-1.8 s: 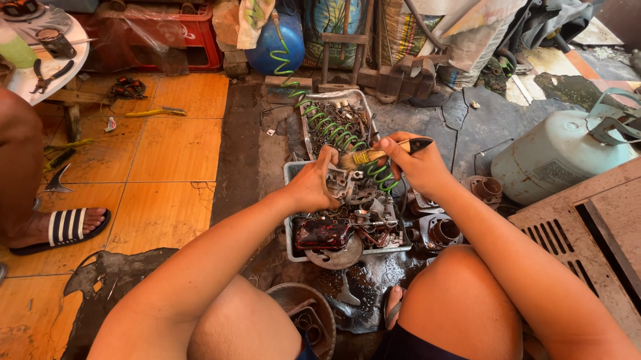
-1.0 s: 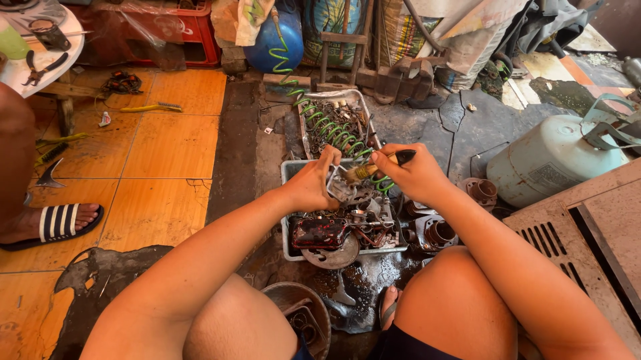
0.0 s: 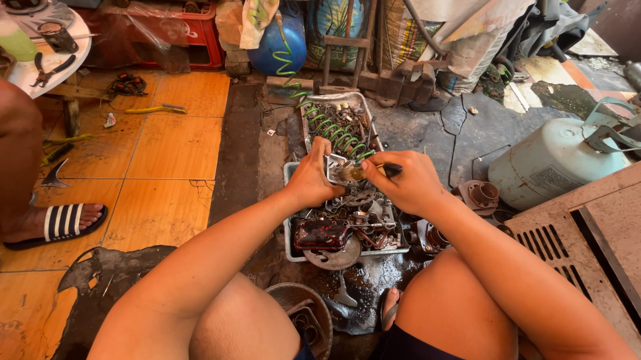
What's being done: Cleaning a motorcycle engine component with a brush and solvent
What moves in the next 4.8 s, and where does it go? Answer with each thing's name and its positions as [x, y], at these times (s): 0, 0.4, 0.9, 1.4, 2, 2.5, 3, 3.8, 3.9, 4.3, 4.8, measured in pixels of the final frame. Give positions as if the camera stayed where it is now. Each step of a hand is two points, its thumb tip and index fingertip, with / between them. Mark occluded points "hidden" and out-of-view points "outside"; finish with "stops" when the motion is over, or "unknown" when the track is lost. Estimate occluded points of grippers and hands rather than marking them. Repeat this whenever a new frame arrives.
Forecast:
paintbrush with black-tipped wooden handle: [369, 172] [383, 160] [388, 159] [389, 163] [381, 164] [367, 179] [393, 152] [378, 165] [384, 163] [367, 171] [367, 180]
left hand: [342, 187]/[330, 154] [341, 188]/[329, 154] [341, 192]/[331, 158] [338, 196]/[339, 161] [334, 199]/[338, 163] [339, 202]/[332, 167] [334, 201]/[337, 165] [334, 202]/[345, 158] [335, 202]/[345, 155] [337, 198]/[345, 145] [345, 191]/[337, 142]
right hand: [363, 163]/[366, 168] [383, 149]/[377, 159] [388, 146]/[383, 157] [389, 149]/[384, 160] [376, 155]/[371, 167] [362, 174]/[364, 179] [396, 136]/[386, 146] [378, 155]/[376, 166] [381, 150]/[377, 160] [356, 164]/[354, 173] [360, 174]/[357, 182]

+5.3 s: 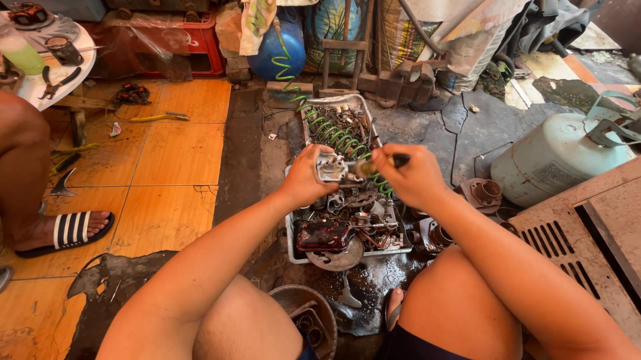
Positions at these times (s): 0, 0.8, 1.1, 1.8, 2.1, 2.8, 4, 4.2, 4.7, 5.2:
paintbrush with black-tipped wooden handle: [378, 164] [386, 155] [389, 155] [376, 166] [378, 168] [373, 169] [374, 159] [375, 157] [390, 151] [388, 161]
left hand: [334, 187]/[332, 155] [332, 170]/[330, 155] [337, 177]/[336, 162] [328, 157]/[322, 151] [338, 162]/[323, 157] [332, 144]/[325, 158] [323, 142]/[318, 161] [327, 140]/[320, 159] [322, 145]/[314, 166] [327, 148]/[319, 173]
right hand: [372, 161]/[369, 164] [386, 139]/[377, 152] [390, 137]/[381, 151] [370, 161]/[363, 164] [372, 165]/[367, 167] [361, 163]/[358, 167] [368, 154]/[361, 160] [370, 151]/[362, 151] [390, 143]/[380, 140] [385, 159]/[380, 157]

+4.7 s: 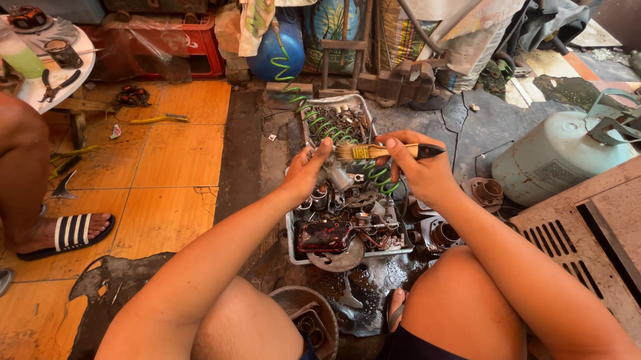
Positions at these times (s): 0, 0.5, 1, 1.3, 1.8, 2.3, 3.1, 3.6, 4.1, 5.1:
paintbrush with black-tipped wooden handle: [389, 151] [387, 161] [382, 164] [373, 172] [372, 173] [371, 175] [371, 171] [382, 143] [383, 153] [383, 160]
silver metal carburetor body: [330, 167] [335, 174] [335, 173] [333, 171] [331, 164] [326, 157] [317, 142] [319, 133] [307, 129] [322, 136]
left hand: [321, 145]/[313, 166] [326, 148]/[319, 173] [330, 150]/[321, 170] [328, 148]/[318, 169] [328, 140]/[319, 166] [320, 135]/[316, 160] [296, 119]/[314, 134] [293, 118]/[310, 126] [277, 115]/[295, 121] [294, 120]/[309, 130]
right hand: [389, 143]/[378, 140] [384, 159]/[379, 156] [378, 163]/[372, 166] [372, 171]/[363, 171] [366, 173]/[361, 170] [370, 178]/[362, 179] [364, 170]/[357, 167] [393, 132]/[376, 134] [383, 151]/[373, 147] [374, 156]/[365, 153]

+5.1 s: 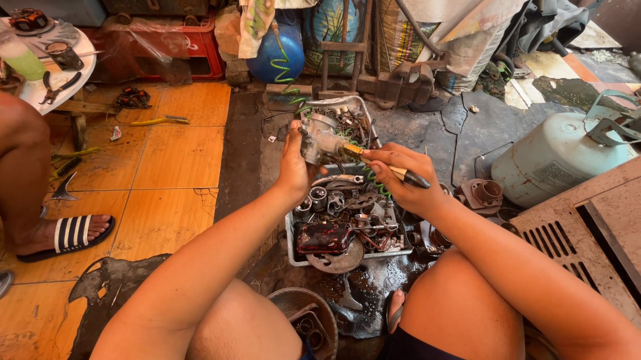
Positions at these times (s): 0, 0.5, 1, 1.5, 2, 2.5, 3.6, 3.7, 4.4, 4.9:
paintbrush with black-tipped wooden handle: [382, 163] [384, 163] [380, 152] [377, 160] [372, 174] [375, 170] [374, 163] [378, 158] [374, 164] [378, 169]
silver metal carburetor body: [320, 139] [320, 140] [313, 136] [307, 134] [321, 139] [320, 143] [323, 151] [324, 152] [330, 159] [331, 163]
left hand: [293, 123]/[308, 133] [295, 123]/[309, 131] [285, 125]/[299, 122] [280, 123]/[295, 121] [296, 126]/[314, 126] [306, 129]/[307, 139] [306, 134]/[303, 143] [309, 135]/[305, 144] [323, 139]/[318, 145] [331, 149]/[324, 158]
right hand: [373, 159]/[363, 156] [378, 160]/[367, 157] [386, 153]/[370, 144] [379, 160]/[361, 151] [365, 176]/[356, 167] [370, 170]/[359, 166] [376, 156]/[362, 161] [380, 147]/[375, 154] [372, 157]/[368, 165] [374, 162]/[366, 166]

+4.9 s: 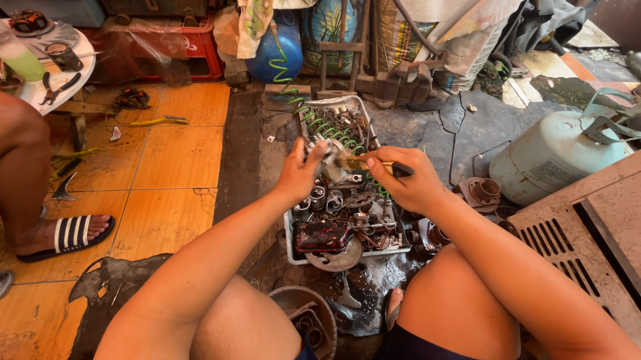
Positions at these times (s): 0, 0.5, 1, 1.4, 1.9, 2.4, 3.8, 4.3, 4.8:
paintbrush with black-tipped wooden handle: [375, 165] [387, 146] [393, 149] [391, 150] [405, 142] [402, 143] [368, 174] stops
silver metal carburetor body: [329, 160] [327, 153] [331, 168] [341, 165] [347, 154] [343, 158] [334, 176] stops
left hand: [328, 146]/[322, 155] [311, 132]/[322, 145] [319, 141]/[333, 154] [330, 143]/[333, 145] [356, 205]/[345, 121] [340, 162]/[340, 145] [328, 148]/[329, 164] [333, 153]/[335, 159] [330, 148]/[332, 157]
right hand: [370, 159]/[363, 163] [394, 135]/[376, 139] [399, 133]/[382, 142] [390, 135]/[373, 144] [406, 129]/[390, 137] [404, 128]/[388, 136] [359, 168]/[353, 173] [362, 163]/[354, 173] [359, 161]/[355, 169]

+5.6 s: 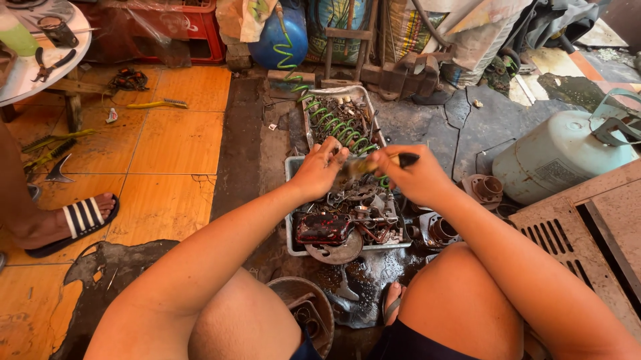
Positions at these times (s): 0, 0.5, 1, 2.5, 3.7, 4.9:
paintbrush with black-tipped wooden handle: [379, 163] [383, 155] [382, 155] [399, 149] [399, 149] [392, 146]
silver metal carburetor body: [342, 172] [340, 167] [339, 164] [329, 156] [349, 152] [337, 159]
left hand: [345, 147]/[342, 152] [346, 142]/[341, 149] [344, 141]/[337, 149] [310, 126]/[314, 140] [333, 121]/[334, 140] [332, 124]/[326, 147]
right hand: [376, 155]/[368, 162] [381, 144]/[374, 151] [380, 144]/[371, 154] [399, 137]/[386, 142] [390, 138]/[378, 144] [390, 137]/[380, 140]

